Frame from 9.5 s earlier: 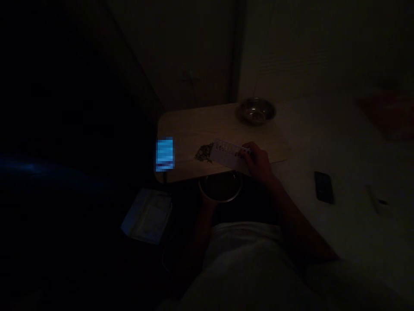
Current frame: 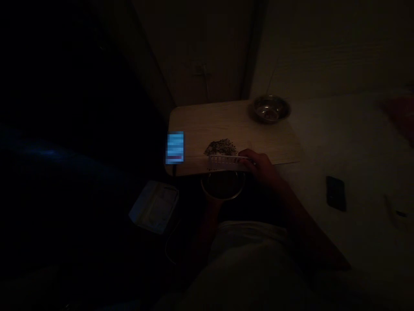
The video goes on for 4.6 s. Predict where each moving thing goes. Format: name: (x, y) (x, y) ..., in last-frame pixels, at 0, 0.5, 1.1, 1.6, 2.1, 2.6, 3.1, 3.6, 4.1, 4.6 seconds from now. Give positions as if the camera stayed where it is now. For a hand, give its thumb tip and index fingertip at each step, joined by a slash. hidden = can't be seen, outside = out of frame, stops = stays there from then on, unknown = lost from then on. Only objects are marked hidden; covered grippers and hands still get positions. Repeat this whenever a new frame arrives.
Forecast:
white slotted plastic scraper: (229, 162) (236, 165) (262, 148) (265, 154) (266, 154) (268, 152) (268, 151) (262, 158) stops
right hand: (239, 161)/(236, 160) (248, 160)/(246, 160) (274, 147)/(279, 146) (273, 152)/(280, 151) (276, 153)/(280, 143) (278, 151)/(282, 142) (278, 151)/(282, 141) (275, 153)/(277, 143) (273, 154)/(273, 144) (274, 155)/(274, 146)

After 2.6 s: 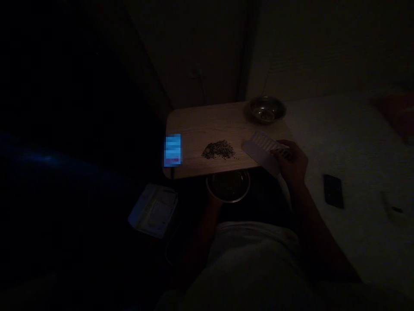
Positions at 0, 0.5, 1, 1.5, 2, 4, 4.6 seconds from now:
white slotted plastic scraper: (265, 153) (264, 151) (259, 159) (258, 158) (258, 159) (253, 162) (266, 154)
right hand: (274, 151)/(277, 143) (274, 151)/(278, 141) (271, 153)/(272, 143) (270, 154)/(269, 144) (270, 155)/(270, 146) (264, 158)/(268, 153) (276, 152)/(283, 150)

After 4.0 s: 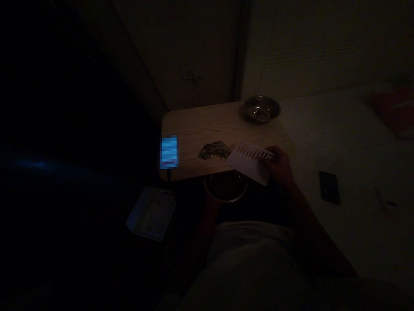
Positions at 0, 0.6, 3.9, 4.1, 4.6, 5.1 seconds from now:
white slotted plastic scraper: (250, 162) (262, 154) (247, 150) (247, 151) (251, 158) (248, 157)
right hand: (260, 157)/(265, 153) (272, 151)/(279, 149) (253, 148)/(262, 150) (253, 150)/(262, 152) (262, 152)/(269, 150) (256, 153)/(263, 152)

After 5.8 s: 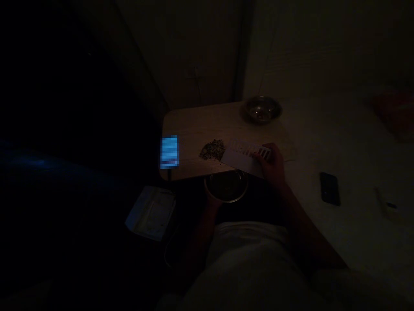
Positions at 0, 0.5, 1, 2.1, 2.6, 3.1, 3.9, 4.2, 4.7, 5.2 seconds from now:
white slotted plastic scraper: (245, 157) (247, 155) (250, 154) (245, 156) (243, 156) (235, 158) (250, 154) (259, 152) (254, 153) (254, 155)
right hand: (254, 154)/(261, 152) (255, 152)/(262, 151) (258, 152)/(265, 150) (253, 153)/(259, 152) (252, 154)/(257, 152) (243, 156)/(248, 155) (260, 152)/(266, 151) (268, 149)/(274, 149) (262, 151)/(268, 150) (262, 152)/(268, 151)

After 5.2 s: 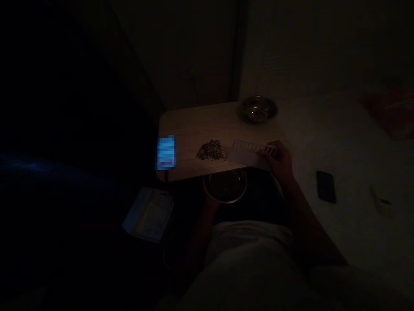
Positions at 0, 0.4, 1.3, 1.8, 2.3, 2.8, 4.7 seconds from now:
white slotted plastic scraper: (252, 154) (251, 160) (261, 151) (261, 150) (261, 149) (258, 151) (250, 156)
right hand: (260, 152)/(266, 150) (259, 154)/(266, 153) (268, 147)/(276, 148) (268, 147)/(276, 148) (268, 147)/(275, 147) (267, 148)/(273, 149) (257, 153)/(264, 153)

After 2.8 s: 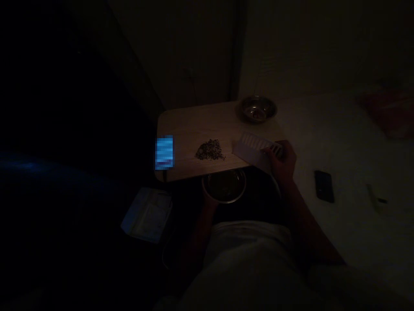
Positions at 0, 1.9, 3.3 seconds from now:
white slotted plastic scraper: (257, 151) (249, 156) (249, 157)
right hand: (266, 148)/(272, 149) (256, 153)/(263, 153) (257, 153)/(265, 153)

